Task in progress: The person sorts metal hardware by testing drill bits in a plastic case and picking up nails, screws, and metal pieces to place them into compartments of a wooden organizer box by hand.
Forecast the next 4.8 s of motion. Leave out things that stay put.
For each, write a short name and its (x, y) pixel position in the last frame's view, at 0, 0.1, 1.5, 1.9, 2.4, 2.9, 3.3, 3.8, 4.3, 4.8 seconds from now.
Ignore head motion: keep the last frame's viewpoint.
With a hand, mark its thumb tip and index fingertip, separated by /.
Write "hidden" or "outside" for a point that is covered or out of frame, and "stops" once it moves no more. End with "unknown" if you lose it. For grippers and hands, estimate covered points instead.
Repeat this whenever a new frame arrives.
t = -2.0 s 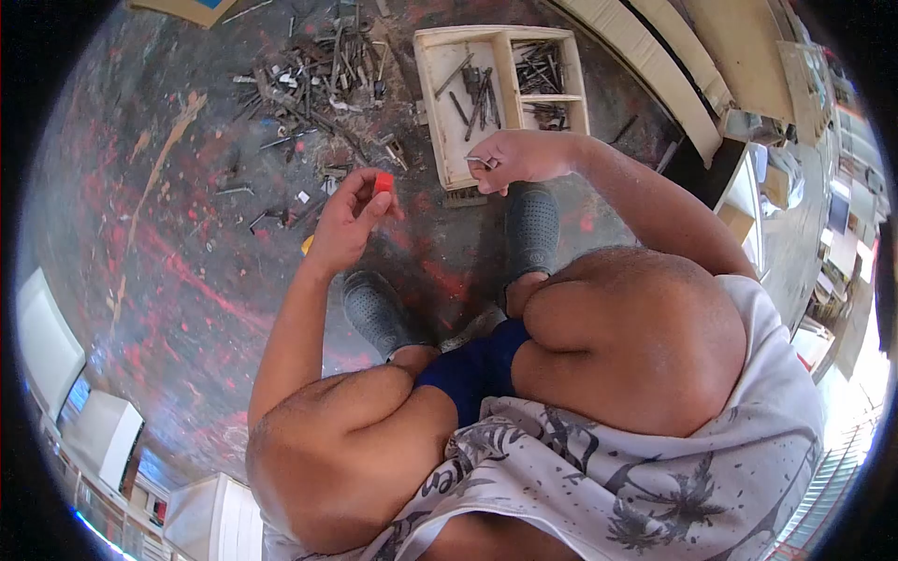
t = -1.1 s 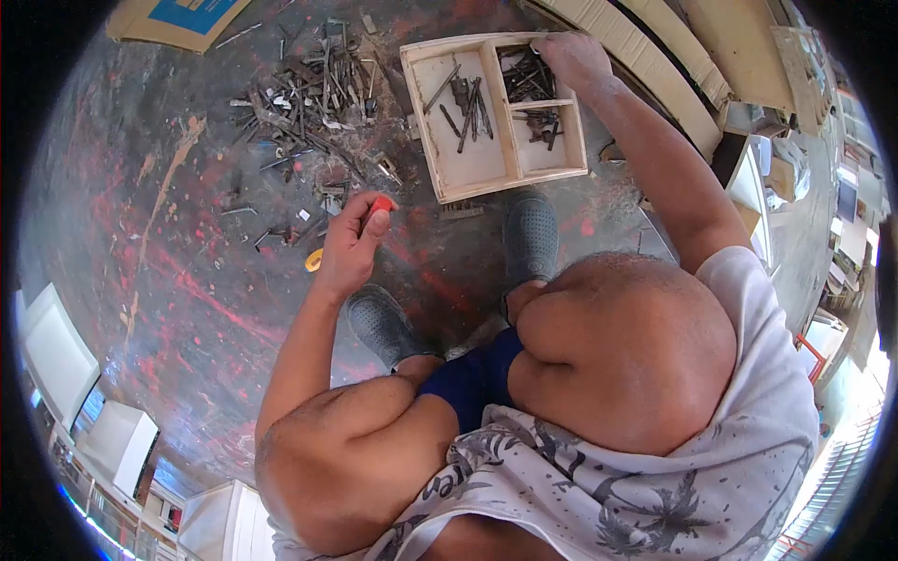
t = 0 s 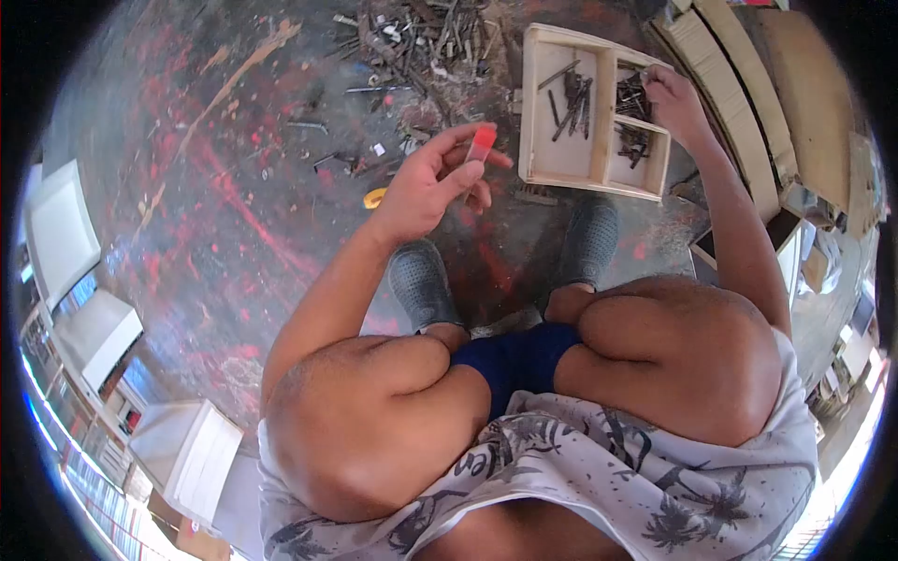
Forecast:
clear plastic drill bit case: (477, 153) (477, 150) (498, 252) (472, 252) (453, 196) (437, 201) (419, 211) (465, 200) (470, 203) (488, 240)
red plastic cap: (485, 136) (488, 131) (531, 245) (541, 235) (499, 175) (460, 155) stops
metal drill bit: hidden hidden hidden hidden hidden (492, 201) (483, 209) (510, 173) (494, 187) hidden
left hand: (480, 164)/(491, 132) (479, 154)/(490, 122) (496, 273)/(496, 256) (479, 270)/(479, 248) (476, 214)/(460, 201) (482, 211)/(457, 203) (481, 221)/(443, 216) (489, 206)/(480, 188) (494, 214)/(487, 190) (499, 257)/(495, 242)
right hand: (646, 87)/(644, 89) (633, 101)/(628, 104) (511, 272)/(539, 257) (532, 254)/(549, 231) (502, 197)/(506, 207) (489, 214)/(500, 225) (497, 225)/(500, 225) (518, 179)/(501, 172) (507, 194)/(475, 144) (524, 134)/(522, 123)

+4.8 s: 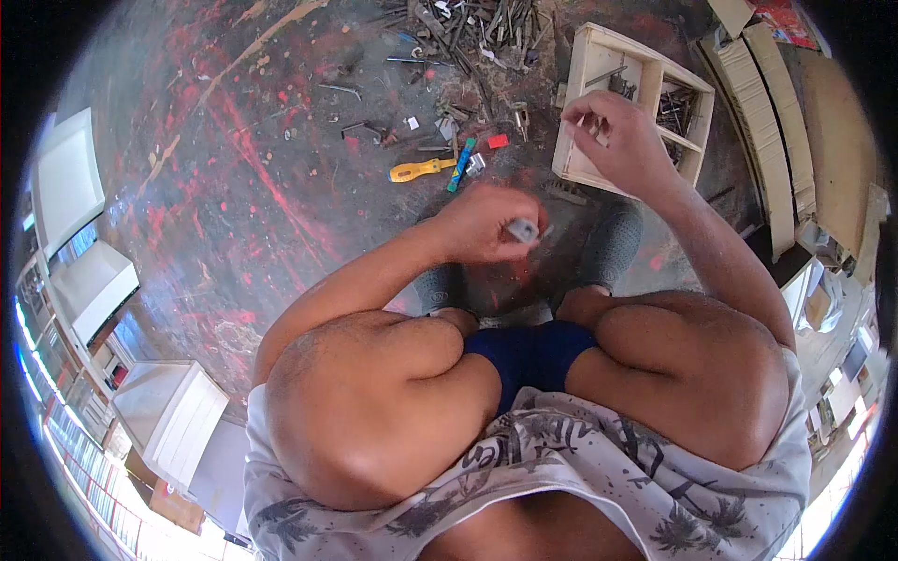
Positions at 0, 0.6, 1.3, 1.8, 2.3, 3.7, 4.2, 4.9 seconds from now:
clear plastic drill bit case: (521, 230) (507, 253) (489, 204) (491, 205) (485, 206) (460, 202) (470, 197) (446, 214)
metal drill bit: hidden hidden (532, 95) (495, 182) hidden hidden hidden hidden
metal drill bit: hidden hidden hidden hidden hidden (481, 153) (478, 189) (501, 180)
short steel nail: (543, 234) (528, 257) (512, 203) (515, 207) hidden (489, 193) (493, 183) (503, 197)
left hand: (528, 248)/(527, 233) (505, 269)/(516, 253) (506, 219)/(503, 206) (510, 222)/(507, 208) (506, 222)/(507, 204) (486, 210)/(473, 205) (490, 200)/(482, 188) (485, 229)/(441, 220)
right hand: (573, 129)/(572, 118) (578, 97)/(577, 91) (537, 93)/(528, 80) (508, 166)/(499, 155) (499, 223)/(467, 206) (508, 143)/(515, 143) (504, 177)/(514, 166) (547, 150)/(562, 154)

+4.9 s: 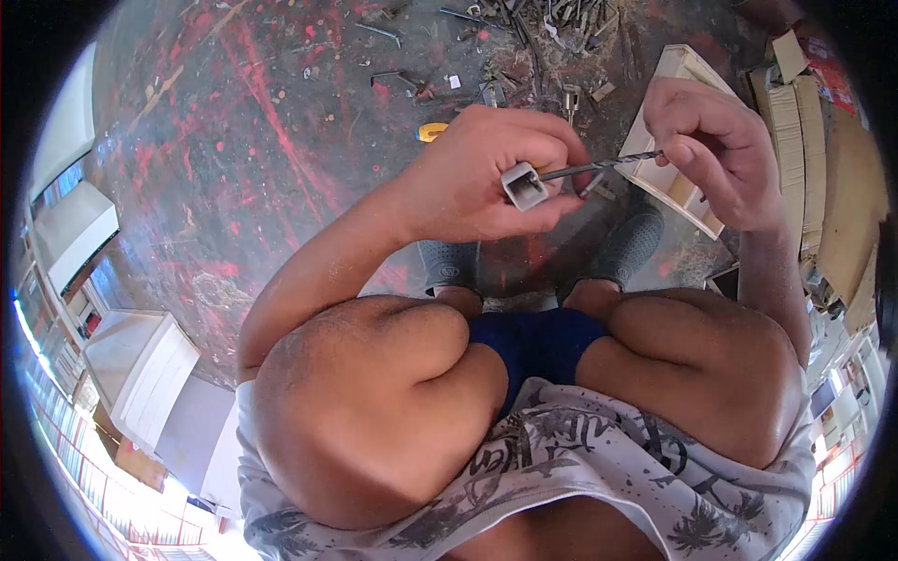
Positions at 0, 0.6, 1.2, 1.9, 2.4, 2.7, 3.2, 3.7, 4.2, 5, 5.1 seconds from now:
clear plastic drill bit case: (523, 187) (525, 192) (528, 198) (553, 184) (546, 168) (535, 155) (526, 165) (529, 157) (536, 166) (542, 187) (539, 193)
red plastic cap: (543, 118) (543, 118) (543, 118) (543, 118) (543, 118) (543, 118) (556, 123) (577, 132) (562, 149) (556, 182) (553, 188)
metal drill bit: (600, 164) (602, 157) (603, 159) (597, 195) (585, 190) (568, 193) hidden hidden hidden hidden hidden
short steel nail: (593, 182) (599, 190) (603, 195) (589, 175) (594, 168) (577, 161) (552, 168) hidden hidden hidden hidden
left hand: (562, 212)/(520, 192) (568, 223)/(525, 195) (578, 227)/(534, 199) (562, 199)/(555, 183) (575, 190)/(540, 179) (565, 183)/(530, 177) (543, 183)/(521, 183) (547, 183)/(538, 173) (548, 189)/(550, 166) (539, 215)/(532, 199) (543, 220)/(542, 199)
right hand: (665, 150)/(667, 156) (663, 160)/(668, 145) (666, 157)/(671, 146) (625, 212)/(643, 182) (602, 188)/(589, 151) (615, 125)/(608, 97) (562, 140)/(537, 120) (582, 149)/(562, 116) (576, 166)/(562, 141) (574, 201)/(580, 182) (572, 210)/(579, 189)

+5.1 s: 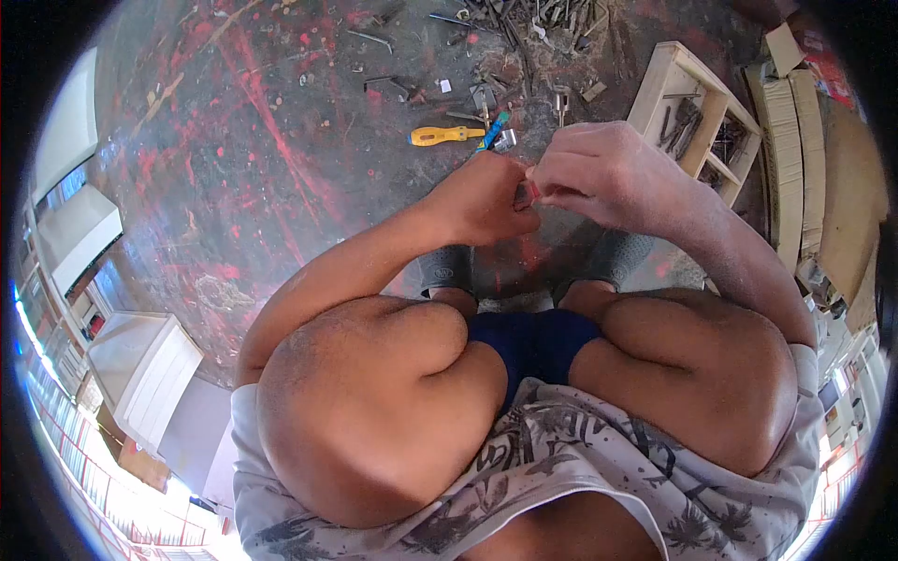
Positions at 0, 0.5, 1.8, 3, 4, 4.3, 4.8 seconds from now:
clear plastic drill bit case: (523, 194) (532, 180) hidden hidden hidden hidden (660, 126)
red plastic cap: (533, 188) (548, 170) (673, 94) hidden hidden hidden hidden
blue and green tool: (492, 132) (492, 132) hidden (502, 126) (519, 133) (561, 159) (612, 166)
shiny metal router bit: (505, 139) (505, 139) (505, 139) (505, 139) (525, 137) (536, 139) (577, 157)
left hand: (530, 220)/(529, 200) (539, 210)/(544, 188) (556, 160)/(554, 145) (501, 142)/(492, 119) (521, 156)/(523, 122) (532, 158)/(541, 126) (557, 169)/(559, 148)
right hand: (555, 209)/(560, 188) (550, 189)/(549, 167) (659, 97)/(674, 75) (740, 149)/(744, 152) (715, 109)/(717, 114) (660, 116)/(655, 117) (592, 168)/(577, 144)

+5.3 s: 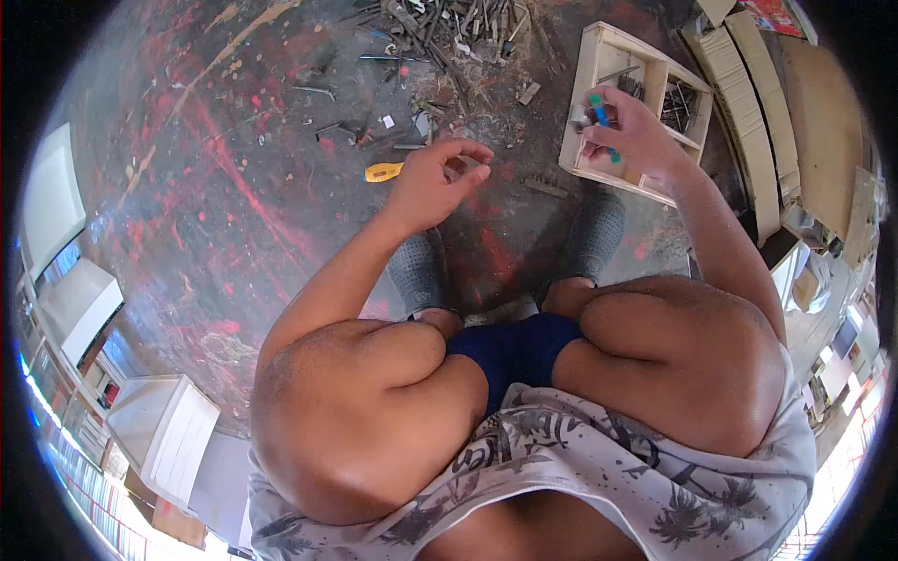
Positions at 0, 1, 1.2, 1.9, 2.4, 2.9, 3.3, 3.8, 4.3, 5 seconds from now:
wooden organizer box: (637, 112) (637, 112) (637, 112) (637, 112) (637, 112) (635, 108) (619, 99) stops
blue and green tool: (605, 128) (603, 83) (603, 75) stops
shiny metal router bit: (581, 123) hidden hidden (592, 80) stops
dark metal piece: hidden (433, 153) (450, 160) (536, 220) (671, 157) hidden hidden hidden hidden hidden
dark metal nail: hidden hidden hidden hidden hidden (443, 163) (451, 162) (510, 185) (538, 173) (680, 102)
left hand: (486, 174)/(486, 156) (437, 156)/(433, 125) (466, 170)/(458, 132) (517, 224)/(519, 180) (434, 137)/(423, 115) (440, 173)/(431, 157) (441, 175)/(432, 164) (505, 197)/(501, 188) (508, 216)/(526, 193) (420, 144)/(412, 128)
right hand: (588, 129)/(583, 105) (588, 131)/(587, 111) (582, 143)/(579, 117) (560, 230)/(557, 217) (672, 168)/(683, 152) (605, 171)/(613, 163) (549, 138)/(548, 128) (522, 205)/(496, 197) (539, 185)/(521, 181) (678, 105)/(688, 105)

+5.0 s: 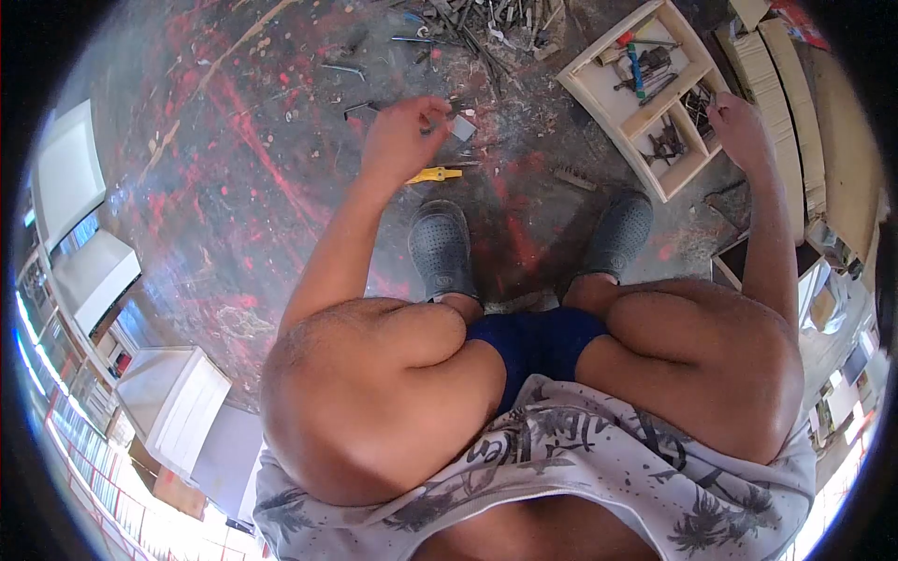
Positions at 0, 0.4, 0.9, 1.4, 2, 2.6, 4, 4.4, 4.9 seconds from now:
dark metal nail: (460, 164) (469, 153) (474, 156) (559, 195) (676, 118) hidden hidden hidden hidden
left hand: (450, 127)/(443, 111) (458, 164)/(457, 148) (470, 153)/(469, 138) (536, 218)/(535, 202) (467, 166)/(464, 145) (462, 158)/(454, 144) (516, 180)/(511, 172) (515, 178)/(516, 163) (511, 177)/(510, 162)
right hand: (711, 107)/(720, 108) (681, 89)/(684, 91) (624, 107)/(618, 98) (562, 208)/(570, 220) (673, 126)/(643, 127) (713, 87)/(690, 76) (562, 176)/(548, 156) (571, 179)/(555, 177) (575, 186)/(564, 171)

